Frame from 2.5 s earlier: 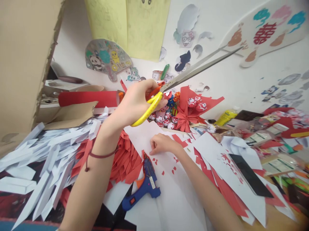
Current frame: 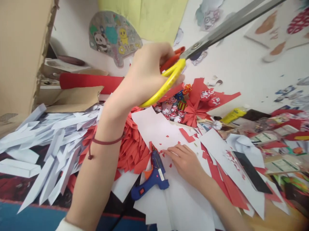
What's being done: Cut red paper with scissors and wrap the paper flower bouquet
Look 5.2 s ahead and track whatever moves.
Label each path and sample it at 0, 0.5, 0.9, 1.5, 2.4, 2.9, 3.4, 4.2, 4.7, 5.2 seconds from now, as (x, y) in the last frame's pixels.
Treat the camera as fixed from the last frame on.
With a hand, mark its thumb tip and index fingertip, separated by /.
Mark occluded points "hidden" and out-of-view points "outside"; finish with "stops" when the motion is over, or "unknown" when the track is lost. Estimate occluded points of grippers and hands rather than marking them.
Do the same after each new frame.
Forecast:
yellow and orange handled scissors: (191, 53) (189, 56) (187, 58) (188, 66) (188, 62) (188, 60) (189, 59) (211, 57) (223, 60) (216, 61)
tiny red paper piece: hidden hidden hidden (172, 149) (170, 148) (170, 149) (170, 149) (229, 80) (236, 81) (227, 84)
left hand: (182, 81)/(178, 76) (200, 79)/(178, 78) (190, 82)/(177, 77) (194, 88)/(180, 82) unknown
right hand: (174, 154)/(164, 151) (172, 156)/(162, 152) (174, 156)/(168, 154) (178, 151)/(173, 150) (171, 150)/(171, 150) (171, 150)/(170, 149) (170, 150)/(171, 150) (236, 83)/(225, 89) (237, 84)/(230, 88) (225, 93)/(219, 93)

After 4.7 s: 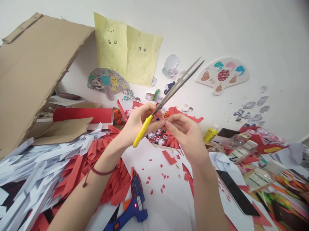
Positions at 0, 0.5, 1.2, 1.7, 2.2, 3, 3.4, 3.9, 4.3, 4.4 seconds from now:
yellow and orange handled scissors: (156, 111) (155, 110) (151, 106) (157, 117) (160, 119) (162, 119) stops
tiny red paper piece: (165, 121) (163, 122) (173, 118) (179, 117) (181, 118) (182, 118) stops
left hand: (170, 124)/(161, 120) (167, 123)/(158, 118) (157, 121)/(148, 113) (160, 130)/(153, 119) (162, 131)/(154, 123) (162, 132)/(152, 124) stops
right hand: (166, 122)/(167, 123) (164, 126)/(163, 126) (174, 120)/(175, 118) (182, 118)/(182, 115) (182, 118)/(181, 116) (184, 119)/(183, 116) (184, 118)/(182, 116) (185, 118)/(184, 114) stops

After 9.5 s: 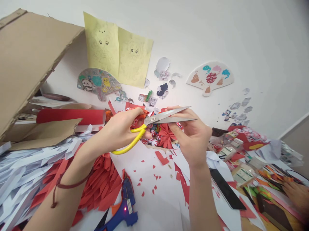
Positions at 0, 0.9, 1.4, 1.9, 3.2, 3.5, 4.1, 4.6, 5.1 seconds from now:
yellow and orange handled scissors: (151, 119) (153, 119) (153, 118) (154, 119) (131, 99) (136, 102) (141, 107) (138, 104) (146, 106)
tiny red paper piece: (169, 117) (169, 120) (169, 120) (170, 121) (157, 118) (153, 124) (152, 126) (154, 122) (153, 125)
left hand: (152, 134)/(144, 124) (154, 130)/(143, 125) (155, 129)/(145, 127) (155, 127)/(145, 127) (148, 110)/(137, 120) (152, 118)/(140, 130) (153, 129)/(140, 134) (155, 125)/(143, 118) (155, 126)/(143, 120)
right hand: (171, 121)/(167, 118) (171, 119)/(170, 113) (171, 118)/(171, 113) (172, 118)/(171, 117) (163, 121)/(160, 120) (159, 131)/(150, 128) (155, 135)/(149, 132) (161, 124)/(156, 123) (154, 129)/(153, 125)

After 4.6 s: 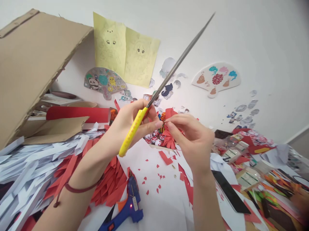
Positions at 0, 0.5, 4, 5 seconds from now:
yellow and orange handled scissors: (150, 104) (157, 106) hidden hidden
tiny red paper piece: (164, 122) (163, 125) (170, 190) (176, 189)
right hand: (171, 124)/(167, 123) (164, 128)/(163, 125) (174, 191)/(170, 193) (178, 190)/(178, 193)

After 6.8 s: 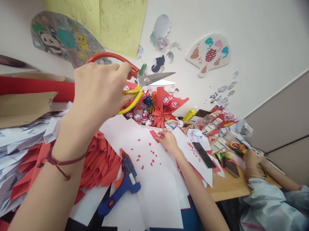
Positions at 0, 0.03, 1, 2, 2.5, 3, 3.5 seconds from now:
yellow and orange handled scissors: (144, 80) (144, 80) (157, 121) (157, 121) (156, 122) (156, 122) (154, 112)
red paper strip: (155, 135) (155, 135) (170, 129) (171, 130) (170, 130) (169, 131) (163, 139)
left hand: (135, 88)/(129, 74) (135, 88)/(129, 74) (158, 130)/(147, 124) (158, 130)/(149, 123) (155, 128)/(146, 124) (154, 128)/(143, 125) (153, 119)/(142, 118)
right hand: (157, 137)/(158, 134) (157, 137)/(158, 135) (172, 128)/(171, 127) (174, 129)/(173, 128) (173, 129)/(172, 127) (172, 129)/(171, 127) (166, 138)/(165, 135)

